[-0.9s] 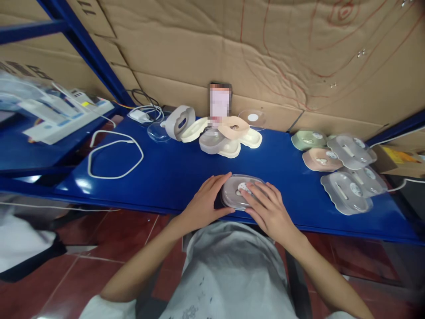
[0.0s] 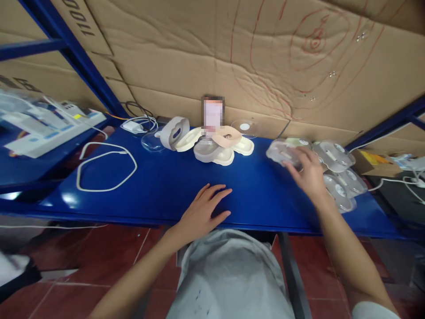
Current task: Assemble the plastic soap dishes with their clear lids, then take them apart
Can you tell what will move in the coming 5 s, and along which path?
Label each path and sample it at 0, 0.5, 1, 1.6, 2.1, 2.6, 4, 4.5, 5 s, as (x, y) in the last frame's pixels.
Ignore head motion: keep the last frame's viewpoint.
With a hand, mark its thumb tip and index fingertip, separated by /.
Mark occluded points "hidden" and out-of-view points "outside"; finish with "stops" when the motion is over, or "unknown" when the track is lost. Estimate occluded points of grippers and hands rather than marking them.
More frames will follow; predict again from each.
grey soap dish body: (282, 154) (302, 141) (305, 144) stops
clear lid: (284, 151) (303, 138) (306, 141) stops
pink soap dish body: (226, 136) (226, 136) (226, 136) (236, 137) (250, 164) (251, 165) (249, 165) (266, 148) (272, 149)
cream soap dish base: (244, 145) (244, 145) (245, 147) (247, 168) (251, 174) (252, 175) hidden hidden hidden
clear lid: (244, 127) (244, 127) (244, 127) (244, 127) (244, 127) (244, 127) (249, 161) (267, 145) (273, 145)
grey soap dish body: (206, 150) (206, 150) (206, 150) (206, 150) (206, 150) (206, 150) (206, 150) (207, 145) (245, 160)
cream soap dish base: (224, 157) (224, 157) (224, 157) (224, 157) (224, 157) (224, 157) (224, 157) (224, 157) (240, 174)
left hand: (227, 211)/(231, 192) (228, 212)/(233, 197) (228, 212)/(233, 196) (234, 143)/(236, 141) (246, 178)/(251, 173) (239, 163)/(239, 159) (244, 173)/(247, 163) (225, 155)/(225, 149) (233, 163)/(244, 160)
right hand: (285, 162)/(287, 149) (298, 144)/(306, 137) (243, 163)/(240, 152) (256, 178)/(250, 171) (255, 178)/(251, 168) (265, 149)/(263, 137) (258, 173)/(250, 159) (270, 160)/(266, 146) (247, 183)/(241, 179)

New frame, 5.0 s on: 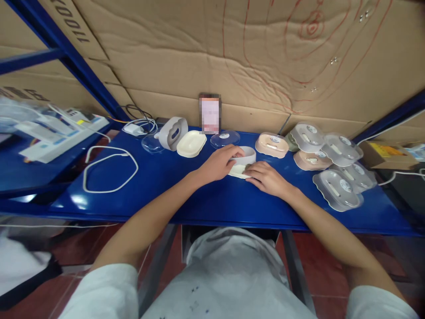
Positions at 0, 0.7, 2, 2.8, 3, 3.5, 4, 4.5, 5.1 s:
grey soap dish body: (243, 158) (238, 165) (243, 167) (244, 163) (245, 164) (264, 159) (273, 156) stops
clear lid: (225, 138) (225, 138) (244, 164) (245, 160) (245, 160) (265, 155) (274, 152) stops
grey soap dish body: (173, 133) (173, 133) (173, 133) (173, 133) (173, 133) (173, 133) (174, 128) (214, 146) (238, 164)
cream soap dish base: (191, 144) (191, 144) (191, 144) (191, 144) (191, 144) (195, 138) (208, 162) stops
left hand: (231, 160)/(243, 158) (235, 183)/(237, 174) (238, 181)/(237, 163) (242, 179)/(242, 163) (243, 178)/(239, 165) (207, 148)/(202, 141) (175, 131)/(167, 119) (223, 161)/(228, 149) (228, 179)/(239, 155)
right hand: (246, 181)/(241, 177) (251, 175)/(242, 169) (256, 174)/(249, 157) (252, 175)/(243, 159) (252, 174)/(244, 159) (269, 167)/(265, 159) (250, 180)/(240, 173) (248, 181)/(239, 174) (250, 175)/(242, 167)

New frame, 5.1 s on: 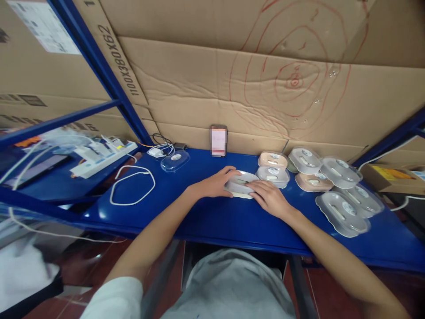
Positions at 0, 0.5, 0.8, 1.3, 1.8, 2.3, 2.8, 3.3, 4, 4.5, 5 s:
pink soap dish body: (273, 161) (273, 161) (273, 161) (273, 161) (273, 161) (273, 161) (273, 161) (273, 161) (273, 161) (269, 160) (263, 169)
grey soap dish body: (273, 176) (273, 176) (273, 176) (273, 176) (273, 176) (273, 176) (266, 179) (257, 191) (251, 186) (230, 164) (230, 164)
cream soap dish base: hidden hidden hidden hidden hidden hidden hidden hidden (250, 200) (253, 202) (226, 187)
clear lid: (274, 174) (274, 174) (274, 174) (274, 174) (274, 174) (274, 174) (267, 176) (260, 170) (260, 173) (260, 173) (260, 190)
grey soap dish body: (241, 183) (238, 194) (235, 197) (236, 196) (238, 193) (240, 187) (228, 184) (220, 178) (208, 170) (201, 161) (201, 161)
clear lid: (175, 160) (175, 160) (177, 158) (225, 172) (236, 188) (238, 182) (228, 181) (207, 173) (176, 161) stops
left hand: (232, 198)/(242, 175) (226, 185)/(224, 175) (183, 162)/(173, 156) (224, 183)/(219, 171) (239, 207)/(242, 176) (245, 201)/(244, 177) (227, 196)/(228, 177) unknown
right hand: (252, 195)/(245, 187) (247, 207)/(240, 200) (247, 206)/(240, 196) (247, 207)/(244, 181) (249, 201)/(240, 185) (251, 196)/(243, 179) (261, 187)/(258, 169) (267, 180)/(264, 169) (256, 190)/(250, 183) (267, 159)/(263, 155) (277, 162)/(272, 158)

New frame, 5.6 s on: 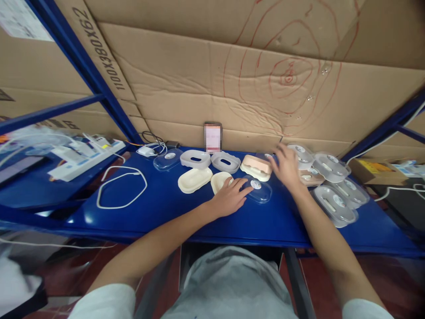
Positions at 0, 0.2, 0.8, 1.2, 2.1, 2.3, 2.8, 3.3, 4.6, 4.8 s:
grey soap dish body: (302, 157) (294, 155) (256, 163) (250, 161) (240, 166) stops
clear lid: (301, 153) (294, 151) (266, 155) (263, 156) hidden hidden hidden hidden hidden hidden
pink soap dish body: (256, 164) (256, 164) (256, 164) (252, 172) (254, 178) stops
grey soap dish body: (331, 167) (331, 167) (331, 167) (331, 167) (331, 167) (331, 167) (312, 154) (258, 158) (259, 153) (259, 153)
clear lid: (332, 164) (332, 164) (332, 164) (332, 164) (332, 164) (332, 164) (313, 150) (270, 145) (282, 184) (282, 184)
pink soap dish body: (311, 178) (311, 178) (311, 178) (311, 178) (311, 178) (311, 178) (311, 178) (311, 178) (299, 176) (298, 176)
clear lid: (312, 175) (312, 175) (312, 175) (312, 175) (312, 175) (312, 175) (312, 175) (312, 175) (302, 174) (300, 173)
clear lid: hidden hidden (296, 157) (296, 157) (288, 157) stops
right hand: (271, 158)/(271, 150) (291, 155)/(302, 146) (272, 154)/(270, 150) (257, 163)/(257, 165) (283, 160)/(286, 152) (282, 163)/(285, 154) (307, 156)/(319, 148) (275, 151)/(274, 142) unknown

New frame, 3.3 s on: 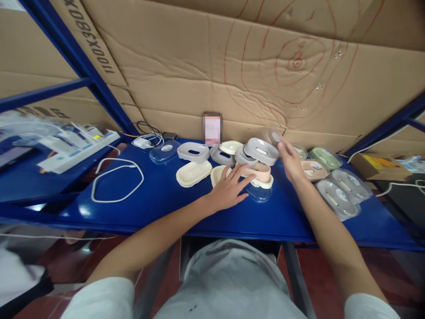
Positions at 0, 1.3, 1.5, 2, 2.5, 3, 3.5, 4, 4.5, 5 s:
clear lid: (274, 137) (286, 180) (286, 180) (286, 180) hidden hidden hidden hidden hidden hidden
pink soap dish body: (313, 170) (304, 171) (303, 171) (298, 170) (280, 152) (281, 171) stops
clear lid: (315, 167) (305, 168) (303, 168) (299, 168) (295, 210) (294, 210) (291, 205) stops
green soap dish body: (299, 153) (299, 153) (299, 153) (299, 153) (299, 153) (299, 153) (299, 153) (299, 153) (299, 153) (283, 153)
clear lid: (299, 151) (299, 151) (299, 151) (299, 151) (296, 151) (294, 152) (292, 152) (295, 146) (298, 160) hidden
left hand: (245, 193)/(254, 176) (246, 194)/(254, 178) (246, 194)/(254, 179) (246, 194)/(254, 179) (245, 194)/(254, 179) (276, 237)/(291, 232) (286, 232)/(288, 221) stops

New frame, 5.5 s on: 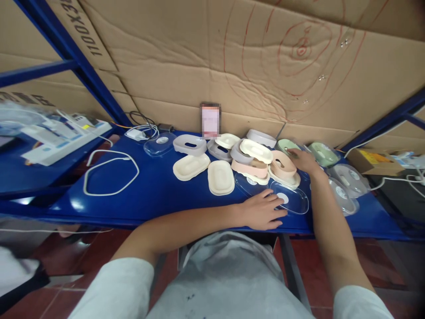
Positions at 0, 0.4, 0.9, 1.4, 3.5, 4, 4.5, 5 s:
green soap dish body: (288, 147) (285, 135) (283, 151) stops
grey soap dish body: (343, 196) (343, 196) (329, 196) (281, 138) (258, 133) stops
clear lid: (343, 192) (343, 192) (331, 192) (284, 134) hidden hidden hidden hidden
grey soap dish body: (351, 181) (351, 181) (351, 181) (351, 181) (351, 181) (351, 181) (335, 181) (349, 183)
clear lid: (352, 177) (352, 177) (352, 177) (352, 177) (360, 163) (279, 132) (262, 128) (262, 128)
left hand: (282, 224)/(286, 214) (282, 224)/(285, 214) (283, 223)/(285, 214) (284, 195)/(287, 184) (281, 224)/(281, 214) stops
right hand: (285, 156)/(285, 152) (302, 138)/(298, 134) (323, 203)/(332, 185) (282, 148)/(287, 128) (346, 162)/(361, 161) (276, 149)/(282, 127) (332, 157)/(344, 150) (337, 187)/(351, 187)

